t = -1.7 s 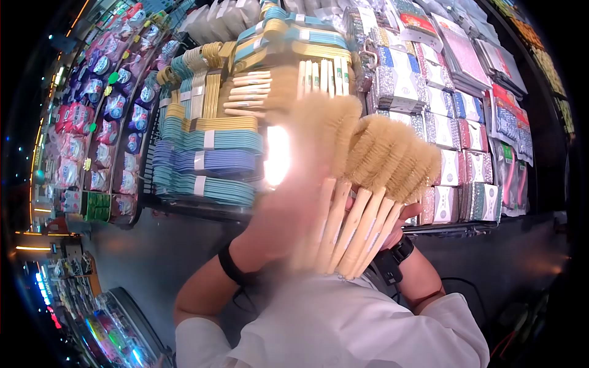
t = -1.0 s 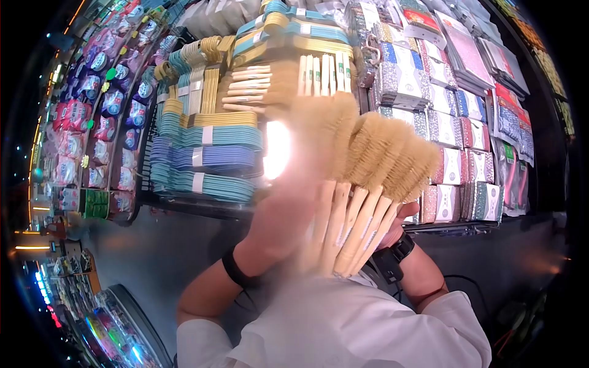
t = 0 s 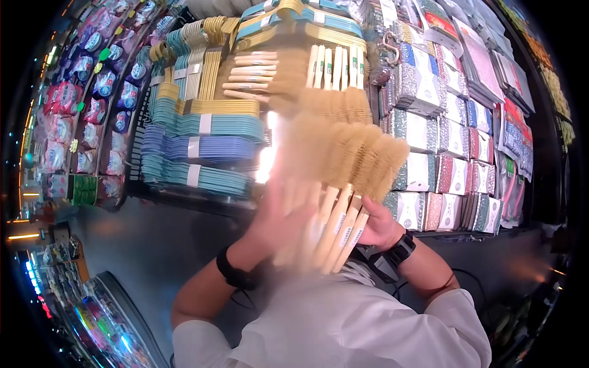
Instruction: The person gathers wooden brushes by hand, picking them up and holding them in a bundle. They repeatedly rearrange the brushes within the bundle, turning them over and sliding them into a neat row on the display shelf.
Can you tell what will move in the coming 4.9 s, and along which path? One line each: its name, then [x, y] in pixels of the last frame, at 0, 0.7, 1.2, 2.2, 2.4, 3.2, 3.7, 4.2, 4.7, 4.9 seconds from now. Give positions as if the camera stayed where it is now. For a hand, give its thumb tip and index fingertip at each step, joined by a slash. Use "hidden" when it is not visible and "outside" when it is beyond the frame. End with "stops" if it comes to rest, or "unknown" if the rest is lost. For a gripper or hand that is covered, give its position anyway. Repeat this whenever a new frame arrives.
bundle of wooden bristle brushes: [331, 189] [308, 177] [303, 190] [291, 216] [291, 209] [267, 151] [266, 160] [288, 137] [280, 137] [279, 142]
left hand: [308, 208]/[280, 151] [281, 199]/[256, 145] [269, 199]/[263, 157] [272, 236]/[265, 178] [277, 235]/[269, 179] [257, 170]/[243, 128] [254, 184]/[236, 144] [287, 155]/[262, 132] [279, 152]/[260, 124] [276, 153]/[262, 125]
right hand: [366, 196]/[327, 193] [326, 196]/[303, 190] [309, 214]/[301, 203] [286, 234]/[299, 211] [289, 227]/[304, 204] [273, 159]/[265, 155] [265, 167]/[259, 165] [295, 140]/[293, 144] [287, 149]/[282, 154] [290, 159]/[286, 162]

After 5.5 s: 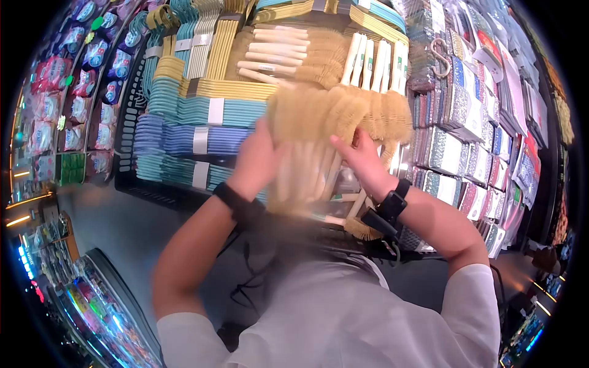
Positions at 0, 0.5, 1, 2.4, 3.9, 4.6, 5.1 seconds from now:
wooden brush with green label: hidden hidden hidden hidden [386, 183] [317, 150] [333, 157]
left hand: [285, 145]/[272, 125] [285, 135]/[284, 124] [280, 148]/[270, 116] [331, 152]/[349, 117] [303, 89]/[306, 85] [296, 92]/[297, 88] [304, 94]/[309, 92]
right hand: [335, 139]/[346, 128] [338, 142]/[343, 137] [301, 147]/[307, 139] [335, 165]/[337, 159] [404, 175]/[405, 169] [332, 133]/[320, 122] [342, 137]/[331, 128]

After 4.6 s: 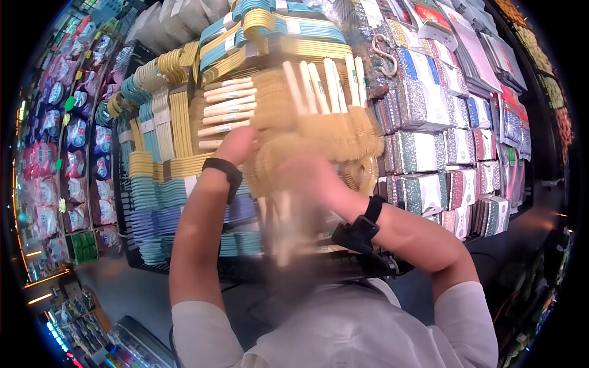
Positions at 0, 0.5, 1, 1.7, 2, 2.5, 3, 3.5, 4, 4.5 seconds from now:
bundle of wooden bristle brushes: [283, 191] [283, 191] [283, 191] [283, 191] [294, 193] [293, 203] [296, 205] [302, 207] [302, 201] [301, 200]
wooden brush with green label: [285, 201] [301, 203] [304, 203] [309, 200] [342, 204] [343, 217] [338, 209] [349, 207] [365, 214] [348, 199]
left hand: [257, 144]/[257, 140] [264, 145]/[268, 141] [268, 143]/[272, 138] [268, 144]/[267, 129] [286, 160]/[288, 133] [313, 198]/[317, 162] [342, 236]/[332, 221] [314, 180]/[312, 162] [321, 172]/[318, 157] [314, 164]/[315, 152]
right hand: [295, 180]/[279, 174] [304, 181]/[291, 177] [306, 188]/[293, 184] [311, 184]/[304, 177] [350, 190]/[342, 187] [356, 196]/[349, 196] [354, 200]/[352, 182] [340, 214]/[336, 207] [354, 222]/[353, 219] [326, 214]/[325, 210]

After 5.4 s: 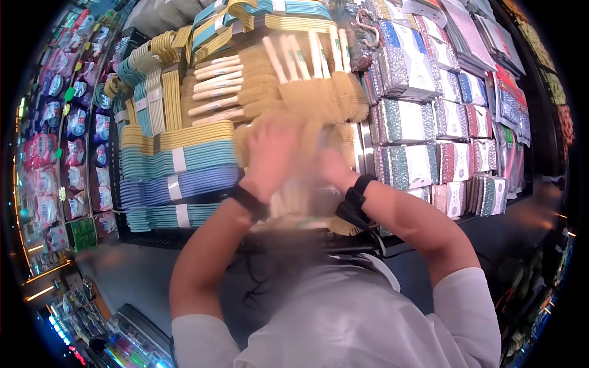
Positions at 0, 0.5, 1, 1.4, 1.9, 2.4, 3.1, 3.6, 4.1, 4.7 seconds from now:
bundle of wooden bristle brushes: [278, 167] [277, 173] [280, 174] [280, 171] [278, 169] [266, 168] [270, 165] stops
wooden brush with green label: [321, 166] [310, 169] hidden hidden hidden hidden hidden hidden hidden hidden
wooden brush with looped bristle head: [345, 164] [345, 164] [347, 166] [339, 169] [340, 172] [334, 169] stops
left hand: [294, 158]/[293, 121] [282, 158]/[277, 125] [288, 162]/[292, 126] [265, 201]/[277, 150] [272, 201]/[276, 169] [261, 226]/[272, 196] [271, 222]/[276, 188] [249, 210]/[242, 208] [257, 196]/[253, 191] [263, 224]/[262, 223]
right hand: [304, 169]/[314, 142] [305, 180]/[303, 171] [343, 139]/[351, 121] [333, 159]/[336, 158] [311, 171]/[316, 172] [283, 190]/[287, 186] [285, 186]/[289, 182] [285, 198]/[278, 196] [285, 204]/[276, 200] [281, 211]/[266, 207]

